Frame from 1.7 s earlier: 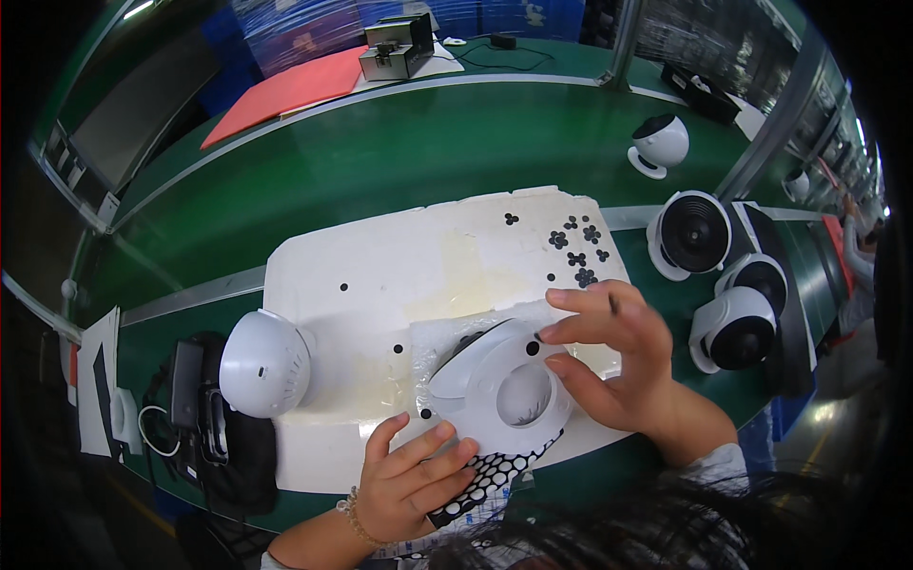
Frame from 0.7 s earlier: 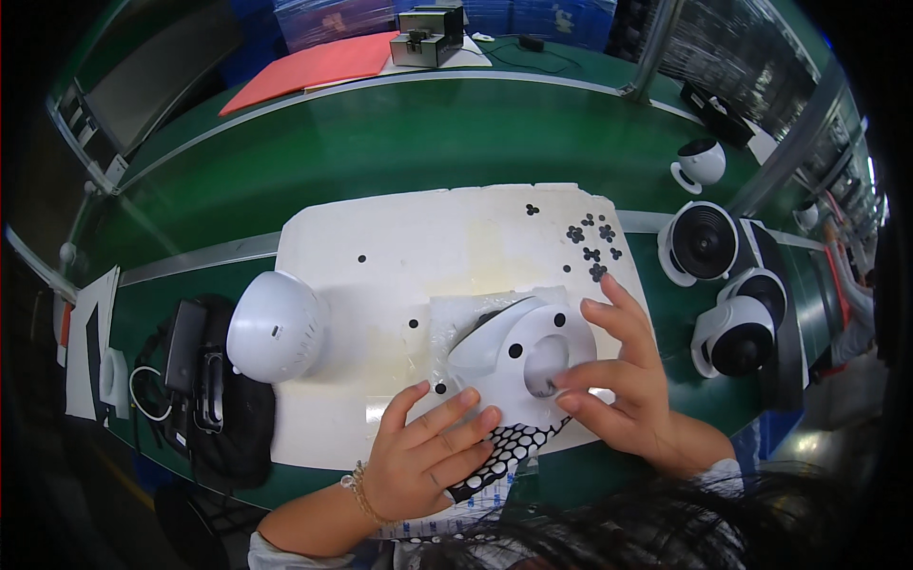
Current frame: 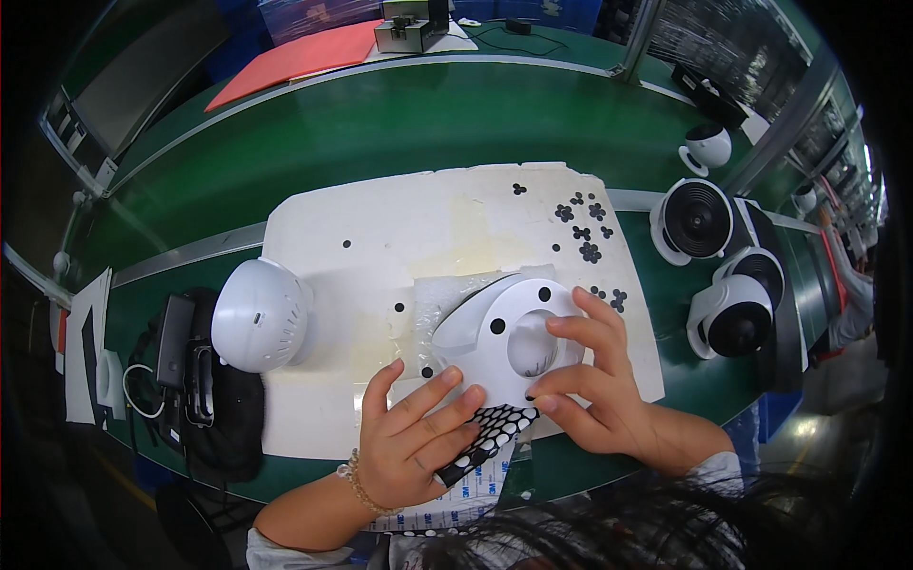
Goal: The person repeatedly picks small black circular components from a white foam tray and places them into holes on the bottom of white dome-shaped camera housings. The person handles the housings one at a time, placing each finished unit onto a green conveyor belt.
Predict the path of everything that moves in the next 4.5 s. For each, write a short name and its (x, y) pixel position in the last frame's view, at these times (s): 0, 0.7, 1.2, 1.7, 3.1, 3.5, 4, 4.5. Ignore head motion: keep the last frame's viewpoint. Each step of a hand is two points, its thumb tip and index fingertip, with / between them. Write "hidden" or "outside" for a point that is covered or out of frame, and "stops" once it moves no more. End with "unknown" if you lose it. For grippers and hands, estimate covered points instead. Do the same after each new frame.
white dome camera housing: (506, 339) (506, 346) (521, 339) (524, 337) (529, 157) (603, 120) stops
white dome camera housing: (693, 221) (693, 221) (693, 221) (693, 221) (693, 221) (693, 221) (693, 221) (639, 222)
left hand: (454, 443)/(468, 433) (460, 438)/(467, 433) (459, 444)/(464, 433) (455, 443)/(463, 433) (452, 453)/(472, 440) (454, 458)/(476, 440) (464, 470)/(486, 440) (466, 468)/(490, 435)
right hand: (541, 402)/(537, 394) (554, 421)/(550, 411) (581, 362)/(578, 357) (582, 363)/(578, 358) (560, 177)/(555, 171) (542, 198)/(559, 173) (631, 257)/(649, 238) (653, 225)/(662, 208)

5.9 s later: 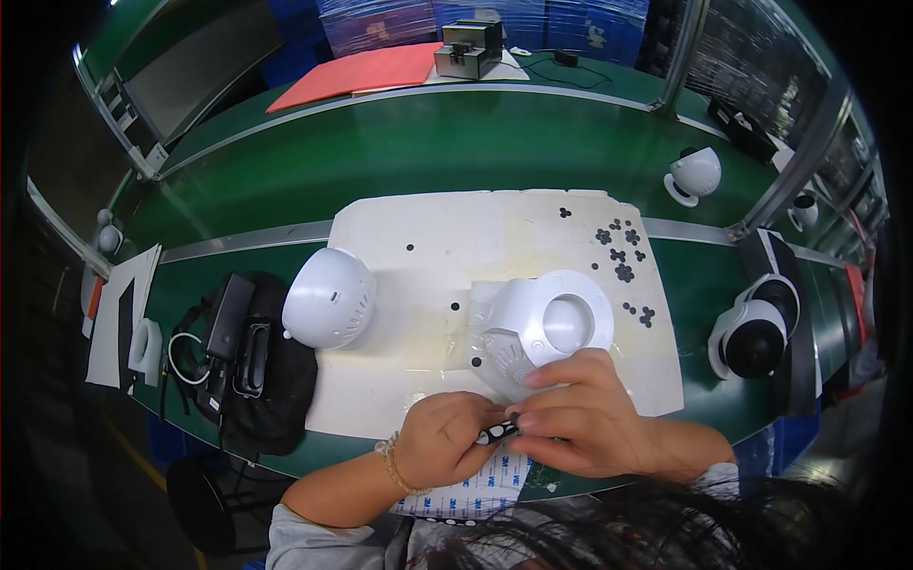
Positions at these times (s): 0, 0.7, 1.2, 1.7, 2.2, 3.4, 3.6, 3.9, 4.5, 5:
black and white adhesive pad sheet: (499, 430) (517, 402) (536, 418) (537, 417) (540, 414) (528, 413) (527, 414) (529, 415) (528, 413) (546, 412)
left hand: (495, 437)/(501, 412) (498, 412)/(490, 397) (496, 430)/(490, 418) (495, 428)/(488, 412) (500, 428)/(495, 410) (507, 423)/(492, 413) stops
right hand: (527, 447)/(516, 432) (564, 426)/(578, 411) (615, 327)/(625, 251) (614, 336)/(612, 276) (593, 315)/(600, 254) (559, 387)/(563, 382) (557, 385)/(560, 381) (560, 393)/(559, 381) (529, 440)/(526, 430) (598, 382)/(600, 376)

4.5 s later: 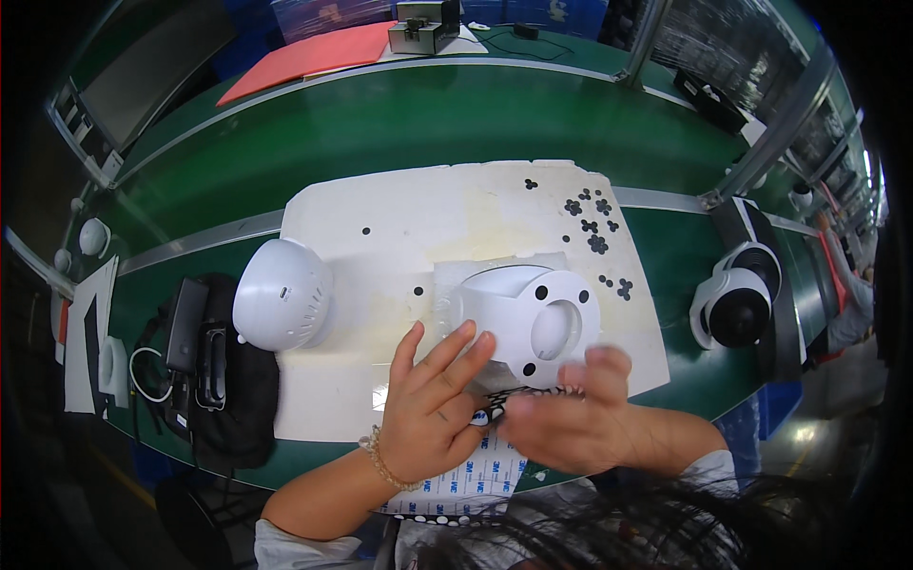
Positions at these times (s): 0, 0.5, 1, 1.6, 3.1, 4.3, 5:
white dome camera housing: (524, 323) (539, 322) (539, 320) (546, 270) (736, 152) stops
white dome camera housing: (732, 311) (732, 311) (732, 311) (732, 311) (548, 324) (534, 307) (534, 307)
black and white adhesive pad sheet: (511, 403) (530, 400) (529, 404) (527, 409) (537, 444) (481, 393) (484, 397)
right hand: (516, 434)/(512, 425) (585, 364)/(586, 357) (575, 373)/(577, 364) (609, 272)/(586, 249) (562, 292)/(542, 263) (579, 375)/(585, 363) (546, 398)/(552, 375)

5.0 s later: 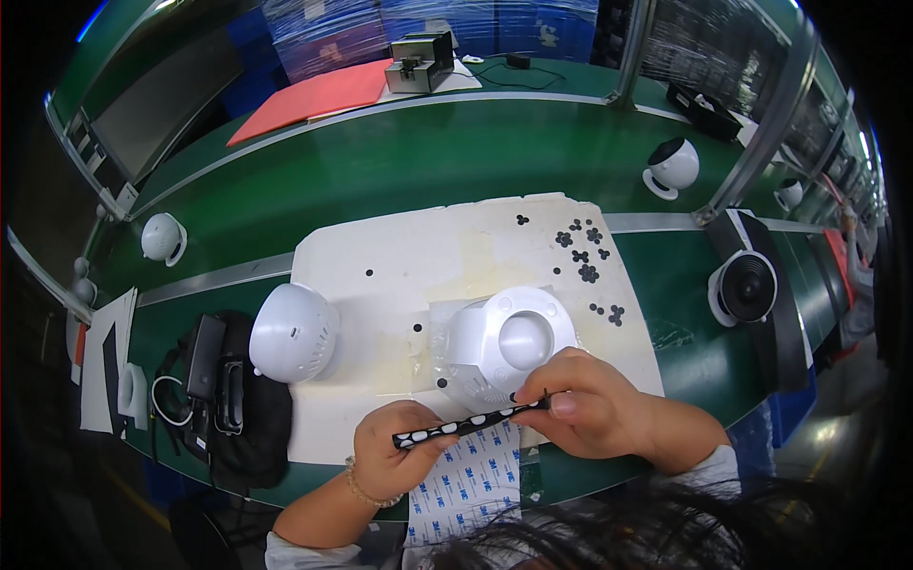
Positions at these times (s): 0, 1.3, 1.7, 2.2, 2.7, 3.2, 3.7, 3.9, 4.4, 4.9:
white dome camera housing: (511, 343) (510, 360) (507, 361) (507, 361) (511, 360) (510, 353) (512, 354) stops
black and white adhesive pad sheet: (471, 423) (506, 433) (507, 432) (512, 432) (507, 428) (499, 427) (499, 426) (501, 424) (513, 423) (511, 423)
left hand: (452, 439)/(435, 430) (451, 444)/(461, 431) (454, 448)/(462, 433) (464, 449)/(471, 432) (461, 443)/(470, 427) (462, 441)/(469, 425) (461, 440)/(468, 423) (464, 441)/(468, 425) (475, 442)/(467, 430) (465, 438)/(469, 426)
right hand: (527, 423)/(519, 402) (569, 329)/(580, 255) (571, 338)/(569, 296) (526, 338)/(527, 277) (539, 352)/(523, 324) (531, 405)/(532, 399) (529, 403)/(527, 393) (538, 416)/(537, 387) (543, 450)/(543, 451) (564, 393)/(563, 384)

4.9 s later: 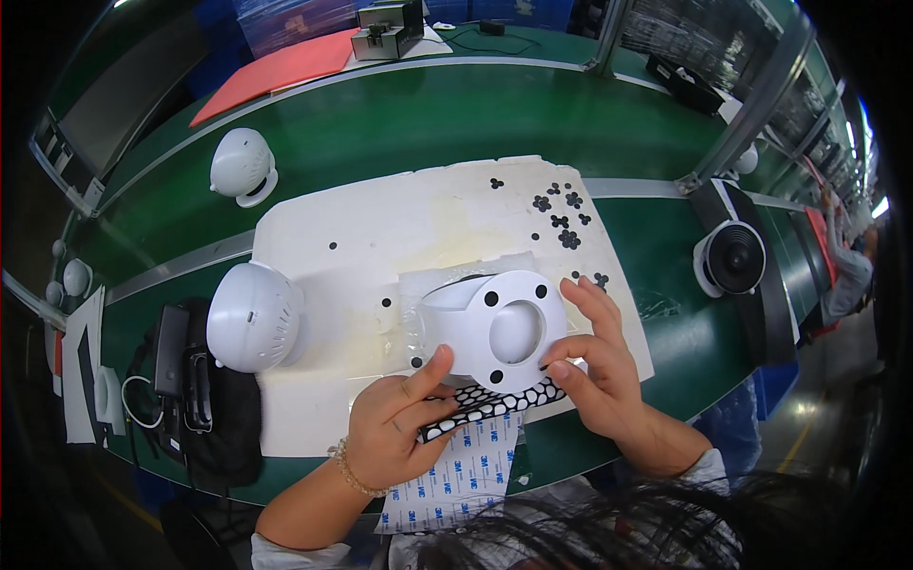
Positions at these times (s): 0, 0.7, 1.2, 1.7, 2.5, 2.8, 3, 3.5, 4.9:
white dome camera housing: (494, 329) (491, 320) (534, 103) (691, 121) stops
white dome camera housing: (242, 167) (242, 167) (242, 167) (289, 144) (485, 323) (489, 314) stops
black and white adhesive pad sheet: (492, 405) (492, 403) (508, 417) (498, 420) (480, 424) (441, 394) (448, 407) (438, 390) (447, 401)
left hand: (443, 423)/(446, 410) (445, 426)/(449, 409) (457, 441)/(467, 432) (478, 450)/(501, 435) (446, 447)/(463, 410) (423, 414)/(417, 398) (421, 421)/(424, 399) (417, 408)/(405, 404) (426, 414)/(420, 408)
right hand: (549, 371)/(547, 361) (544, 351)/(526, 331) (558, 161)/(555, 152) (322, 211)/(322, 186) (534, 284)/(533, 272) (517, 406)/(517, 349) (522, 407)/(510, 358) (534, 396)/(535, 356) (545, 453)/(523, 432)

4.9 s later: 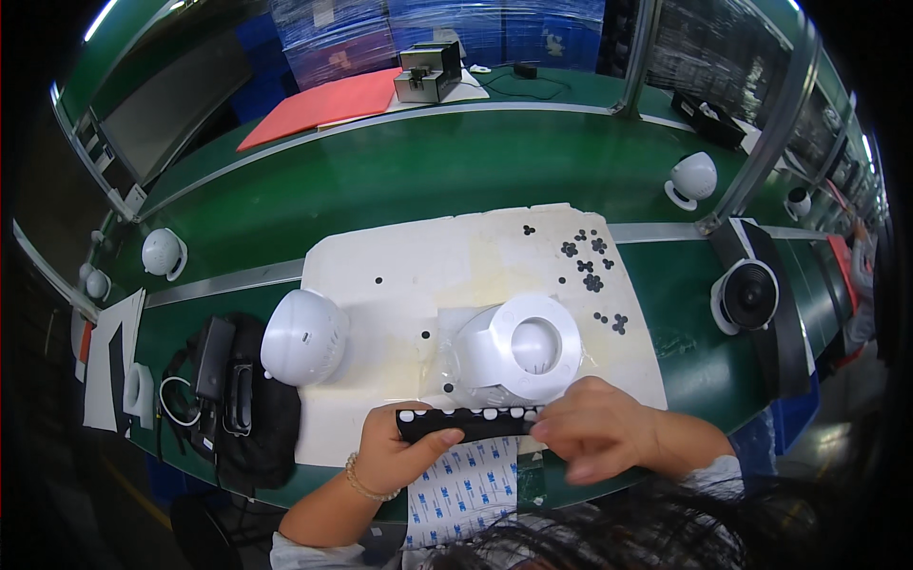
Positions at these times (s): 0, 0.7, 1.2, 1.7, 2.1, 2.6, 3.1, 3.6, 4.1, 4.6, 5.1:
white dome camera housing: (519, 348) (518, 356) (514, 362) (504, 361) (517, 359) (509, 356) (517, 355) (519, 354) (518, 354) (518, 356) (537, 330)
black and white adhesive pad sheet: (472, 422) (504, 443) (510, 440) (511, 440) (508, 440) (503, 437) (505, 435) (517, 429) (516, 427) (515, 429) (525, 445)
left hand: (453, 433)/(448, 428) (460, 463)/(480, 438) (465, 457)/(485, 436) (472, 456)/(490, 436) (469, 450)/(490, 433) (466, 454)/(490, 431) (470, 451)/(488, 430) (476, 451)/(489, 429) (475, 449)/(485, 431) (475, 450)/(485, 430) (481, 460)/(496, 445)
right hand: (554, 471)/(535, 448) (564, 329)/(588, 235) (566, 329)/(590, 256) (529, 350)/(526, 281) (555, 382)/(554, 369) (541, 401)/(540, 397) (549, 421)/(547, 396) (534, 468)/(532, 475) (576, 374)/(576, 373) (580, 391)/(578, 374) (594, 325)/(575, 313)

